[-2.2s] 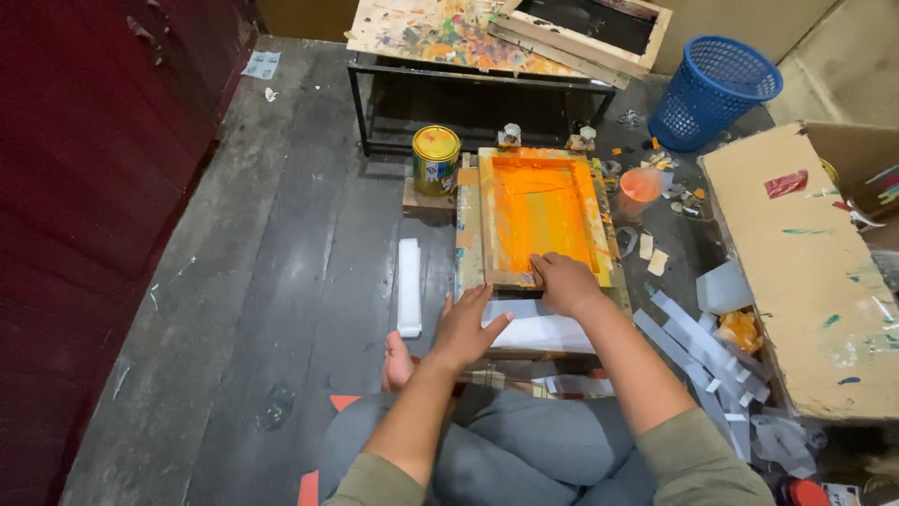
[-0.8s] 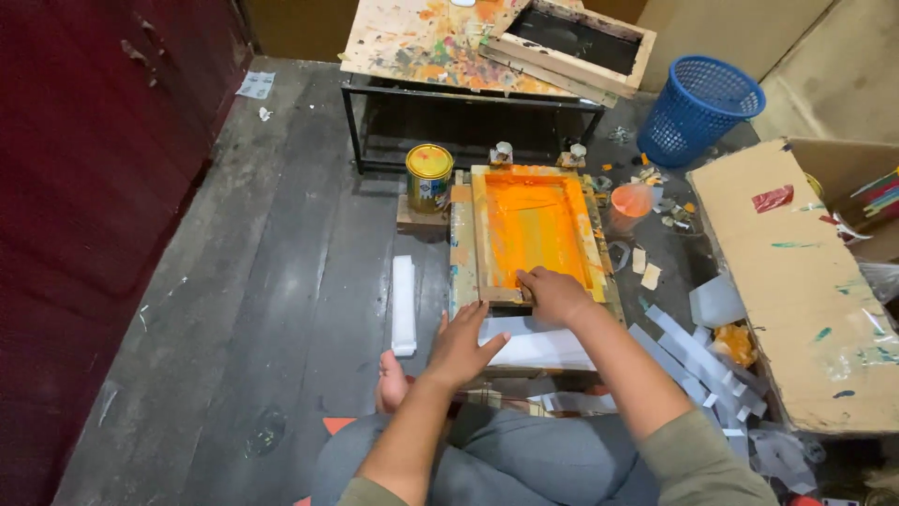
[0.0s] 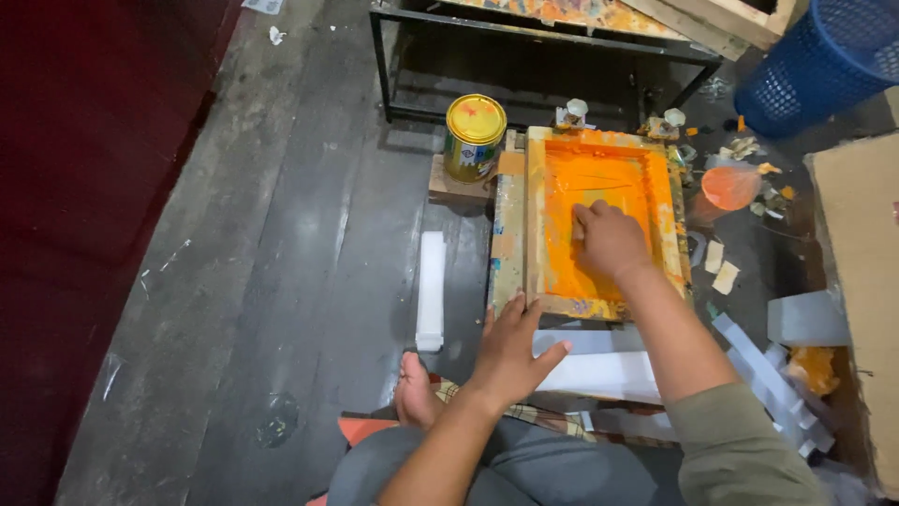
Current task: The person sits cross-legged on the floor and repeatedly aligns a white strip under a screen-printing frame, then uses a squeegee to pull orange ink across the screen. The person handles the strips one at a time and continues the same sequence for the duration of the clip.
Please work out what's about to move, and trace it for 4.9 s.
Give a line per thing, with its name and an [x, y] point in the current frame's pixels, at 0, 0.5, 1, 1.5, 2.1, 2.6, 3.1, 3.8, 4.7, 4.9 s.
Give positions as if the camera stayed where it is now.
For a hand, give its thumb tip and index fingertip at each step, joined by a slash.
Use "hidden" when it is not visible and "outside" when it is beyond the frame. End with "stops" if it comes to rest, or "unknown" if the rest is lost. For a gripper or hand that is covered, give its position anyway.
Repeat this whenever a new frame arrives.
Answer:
wooden screen-printing frame with orange ink: [604, 222] [604, 222] [604, 222] [604, 222] [604, 222] [606, 232] [621, 234] [634, 234] [653, 220] [656, 220]
wooden squeegee: [582, 233] [561, 312] [567, 309] [575, 234] [667, 329] [646, 309] [662, 315] [675, 316] [727, 276] [726, 276]
left hand: [571, 342]/[540, 302] [563, 367]/[537, 320] [560, 359]/[537, 317] [564, 344]/[533, 303] [565, 365]/[538, 319] [532, 342]/[525, 311] [545, 343]/[540, 324] [538, 348]/[531, 319] [615, 324]/[610, 302] [592, 325]/[594, 305]
right hand: [588, 244]/[575, 212] [597, 331]/[575, 283] [599, 314]/[576, 285] [578, 240]/[571, 210] [672, 343]/[657, 298] [634, 324]/[629, 280] [632, 333]/[638, 283] [644, 324]/[654, 293] [657, 299]/[703, 273] [655, 300]/[703, 273]

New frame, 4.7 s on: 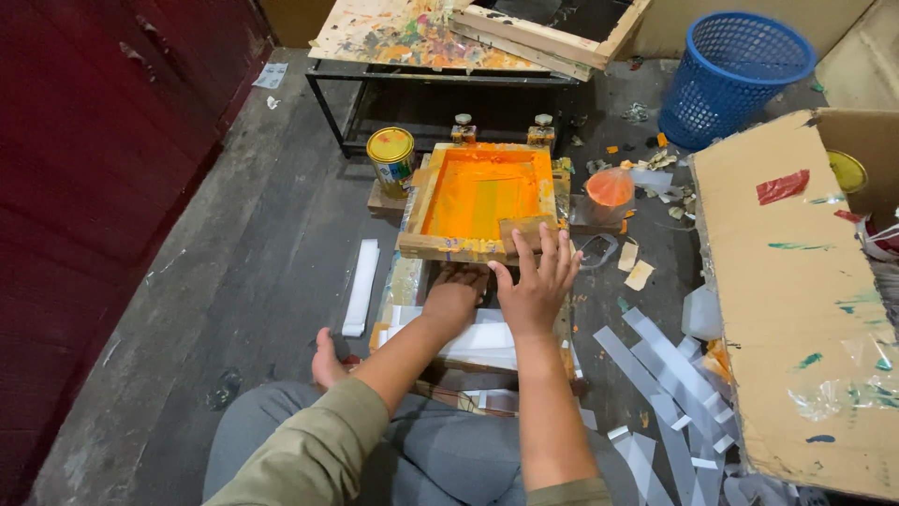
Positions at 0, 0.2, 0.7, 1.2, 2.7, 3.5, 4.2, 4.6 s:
wooden screen-printing frame with orange ink: [482, 198] [484, 198] [482, 207] [483, 225] [473, 220] stops
wooden squeegee: [524, 233] [525, 234] [521, 248] [512, 276] stops
translucent white strip: hidden hidden [440, 306] [433, 319] [443, 312] [459, 346] [433, 328] [417, 318]
left hand: [481, 295]/[484, 280] [473, 302]/[479, 287] [391, 330]/[403, 319] [366, 338]/[380, 326] [391, 330]/[402, 312] [406, 348]/[416, 344] [390, 323]/[394, 308] [371, 311]/[373, 296]
right hand: [490, 263]/[515, 235] [490, 264]/[515, 235] [492, 273]/[510, 243] [498, 302]/[500, 259] [471, 311]/[469, 321] [410, 339]/[402, 330] [438, 323]/[428, 310] [437, 322]/[430, 308]

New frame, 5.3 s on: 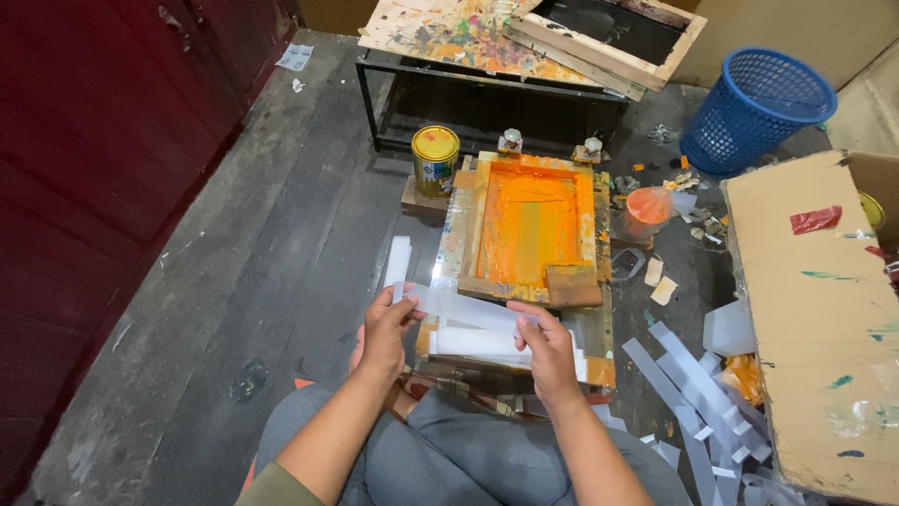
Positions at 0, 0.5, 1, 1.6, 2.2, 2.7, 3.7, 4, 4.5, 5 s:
translucent white strip: [466, 308] [458, 306] [442, 313] [442, 320] [469, 312] [475, 308] [482, 308] [482, 308] [491, 311] [492, 312]
left hand: [415, 299]/[413, 287] [430, 296]/[431, 307] [449, 311]/[453, 306] [459, 314]/[461, 315] [441, 307]/[459, 323] [436, 301]/[447, 308] [429, 301]/[435, 291] [432, 300]/[437, 292] [441, 304]/[447, 294] [441, 305]/[447, 296]
right hand: [521, 318]/[512, 301] [520, 318]/[510, 302] [504, 329]/[493, 313] [506, 330]/[496, 314] [533, 319]/[529, 302] [532, 314]/[532, 294] [536, 312]/[536, 300] [529, 315]/[527, 308] [520, 319]/[525, 318] [529, 314]/[524, 302]

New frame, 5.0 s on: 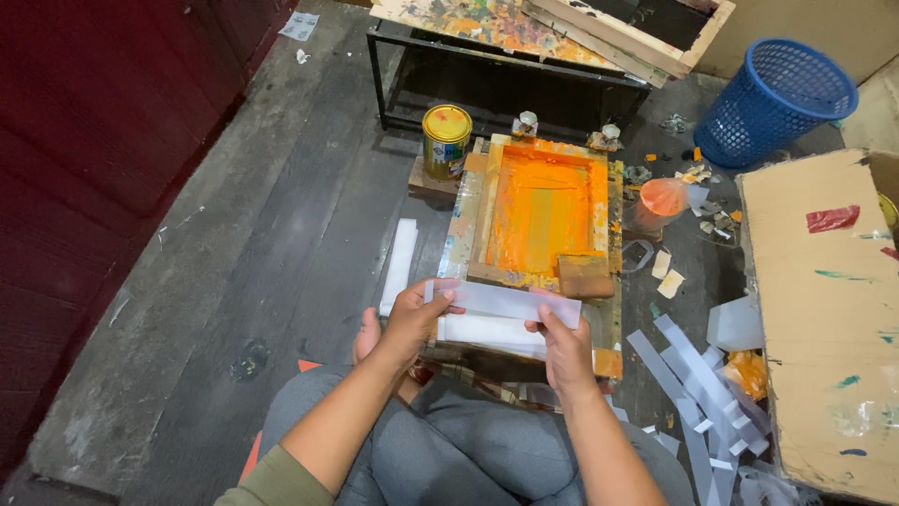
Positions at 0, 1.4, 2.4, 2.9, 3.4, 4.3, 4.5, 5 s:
translucent white strip: [503, 301] [494, 298] [447, 313] [445, 312] [453, 308] [467, 309] stops
left hand: [451, 292]/[457, 282] [442, 287]/[446, 289] [485, 308]/[487, 299] [486, 307]/[460, 306] [479, 295]/[455, 297] [475, 292]/[448, 294] [477, 292]/[450, 294] [467, 305]/[442, 301]
right hand: [541, 305]/[536, 291] [551, 306]/[541, 289] [500, 327]/[490, 301] [503, 329]/[492, 304] [510, 323]/[502, 300] [520, 317]/[514, 296] [522, 316]/[516, 295] [528, 316]/[521, 294]

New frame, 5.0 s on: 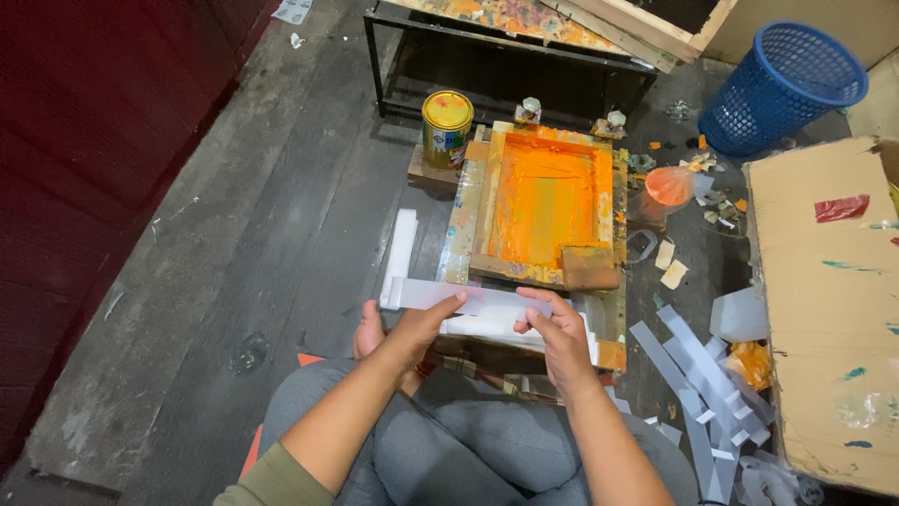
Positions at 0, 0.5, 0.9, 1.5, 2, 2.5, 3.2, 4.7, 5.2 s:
translucent white strip: [473, 302] [477, 300] [482, 299] [495, 299] [504, 298] [508, 297] [510, 293] [470, 243] [427, 199]
left hand: [470, 298]/[443, 294] [466, 296]/[449, 296] [471, 292]/[456, 298] [465, 294]/[469, 292] [460, 290]/[459, 291] [457, 287]/[469, 290] [457, 287]/[460, 278] [409, 262]/[415, 248] [394, 242]/[391, 235]
right hand: [531, 309]/[524, 286] [535, 307]/[529, 286] [540, 305]/[533, 285] [553, 303]/[550, 286] [563, 302]/[562, 285] [568, 302]/[568, 287] [568, 297]/[572, 289] [533, 234]/[535, 225] [462, 163]/[460, 150]

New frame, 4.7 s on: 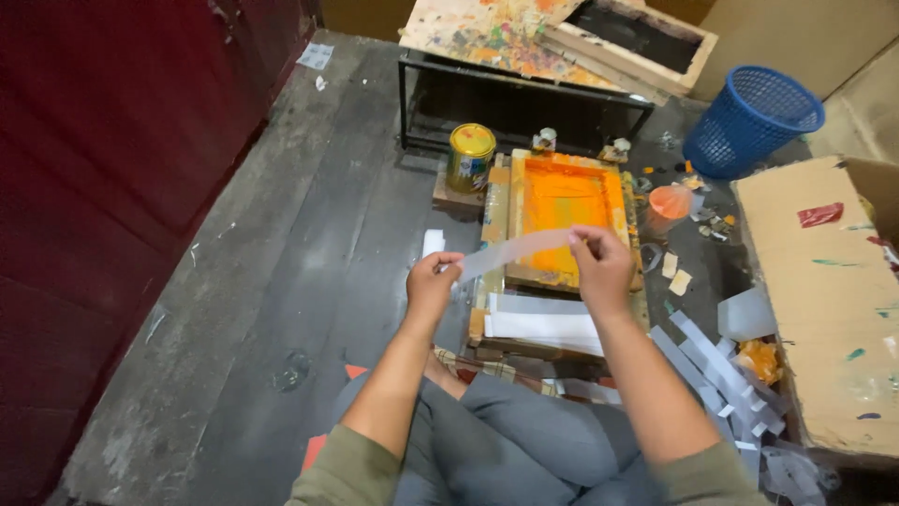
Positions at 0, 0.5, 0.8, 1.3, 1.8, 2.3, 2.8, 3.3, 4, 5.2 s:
translucent white strip: [514, 249] [466, 216] [449, 237] [427, 261] [426, 266] [426, 265] [428, 264] [431, 275] stops
left hand: [458, 269]/[461, 257] [433, 256]/[430, 249] [431, 279]/[438, 280] [419, 292]/[422, 293] [446, 311]/[436, 287] [435, 306]/[430, 279] [439, 280]/[425, 251] [510, 294]/[508, 254] [524, 342]/[523, 309] [539, 334]/[531, 297]
right hand: [573, 237]/[574, 229] [500, 181]/[499, 170] [457, 194]/[450, 184] [438, 233]/[430, 230] [419, 248]/[420, 233] [420, 242]/[422, 226] [467, 256]/[464, 220] [586, 342]/[590, 300] [595, 346]/[590, 310] [585, 335]/[578, 304]

